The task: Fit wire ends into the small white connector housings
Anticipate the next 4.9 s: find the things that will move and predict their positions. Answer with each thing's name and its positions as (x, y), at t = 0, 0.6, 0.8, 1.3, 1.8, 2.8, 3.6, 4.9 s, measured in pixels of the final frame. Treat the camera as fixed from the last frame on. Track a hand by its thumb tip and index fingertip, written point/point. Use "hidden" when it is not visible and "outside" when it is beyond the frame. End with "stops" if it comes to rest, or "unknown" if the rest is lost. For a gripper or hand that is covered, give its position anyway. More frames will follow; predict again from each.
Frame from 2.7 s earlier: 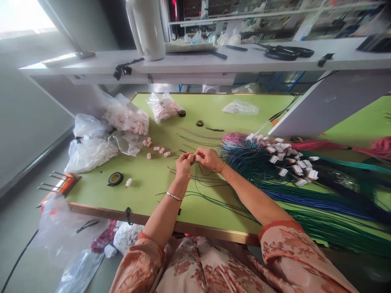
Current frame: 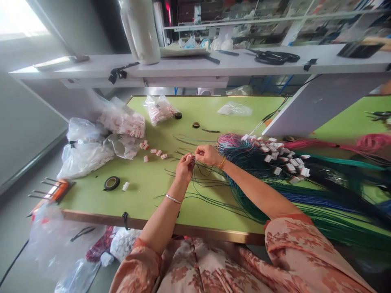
small white connector housing: (192, 157) (193, 158) (193, 157) (192, 157) (233, 130) (273, 144) hidden hidden
small white connector housing: hidden hidden hidden hidden hidden (154, 152) (142, 174) (170, 185)
thin green wire: hidden hidden hidden hidden hidden (200, 199) (197, 191) (202, 191)
left hand: (192, 155)/(189, 155) (194, 156)/(191, 156) (194, 156)/(191, 157) (193, 156)/(190, 157) (202, 164)/(199, 155) (164, 161)/(168, 159) (147, 178)/(144, 169) (173, 190)/(171, 181)
right hand: (196, 157)/(197, 158) (196, 158)/(197, 159) (195, 158)/(196, 160) (194, 160)/(194, 160) (232, 138)/(232, 136) (276, 144)/(284, 134) (163, 187)/(163, 189) (179, 191)/(182, 193)

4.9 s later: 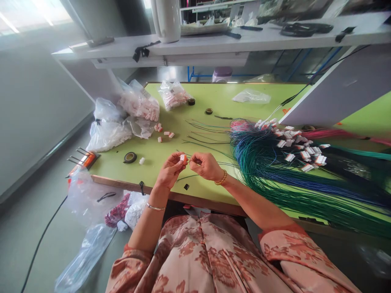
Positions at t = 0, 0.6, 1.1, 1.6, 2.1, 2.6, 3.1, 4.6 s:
small white connector housing: (182, 158) (180, 163) (173, 167) (174, 162) (182, 160) (184, 161) (183, 162) (181, 154)
thin green wire: (211, 170) (210, 174) (202, 175) stops
thin green wire: hidden (216, 163) (211, 161) (211, 162) (212, 166) (213, 166) (214, 168) (207, 163)
left hand: (185, 161)/(183, 155) (184, 165)/(180, 162) (177, 169)/(173, 164) (176, 165)/(174, 160) (184, 164)/(182, 158) (185, 164)/(184, 159) (187, 163)/(183, 160) (184, 157)/(181, 153)
right hand: (190, 164)/(193, 166) (186, 168)/(189, 171) (185, 155)/(186, 157) (184, 155)/(186, 157) (189, 166)/(191, 166) (191, 166)/(191, 168) (190, 166)/(191, 168) (189, 150)/(190, 152)

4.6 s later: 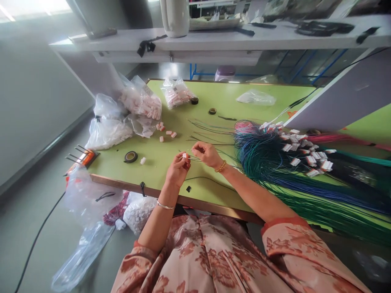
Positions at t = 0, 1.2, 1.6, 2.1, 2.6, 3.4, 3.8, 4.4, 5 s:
small white connector housing: (185, 155) (189, 158) (190, 156) (190, 158) (190, 159) (191, 154) (193, 150) stops
thin green wire: (206, 178) (209, 179) (211, 179) (213, 180) (212, 180) (212, 180) stops
thin green wire: (211, 165) hidden hidden (214, 169) (212, 169) (213, 168) (212, 171) stops
thin dark wire: (219, 151) (222, 163) (224, 162) (219, 159) (216, 159) (217, 159) (216, 162) (218, 164) (218, 165)
thin dark wire: hidden (217, 144) (217, 144) (217, 142) (218, 141) (219, 137) (225, 148) (228, 151) (228, 150)
left hand: (188, 158)/(184, 154) (194, 159)/(190, 158) (194, 157)/(189, 156) (193, 159)/(189, 156) (192, 160)/(190, 157) (193, 155)/(189, 153) (195, 153)/(192, 148) (198, 153)/(195, 148) (199, 150)/(194, 149)
right hand: (193, 151)/(194, 154) (196, 163)/(198, 166) (195, 161)/(196, 163) (198, 142)/(197, 143) (200, 137)/(200, 138) (194, 132)/(194, 134) (200, 149)/(201, 150) (204, 153)/(205, 154) (202, 154)/(204, 155)

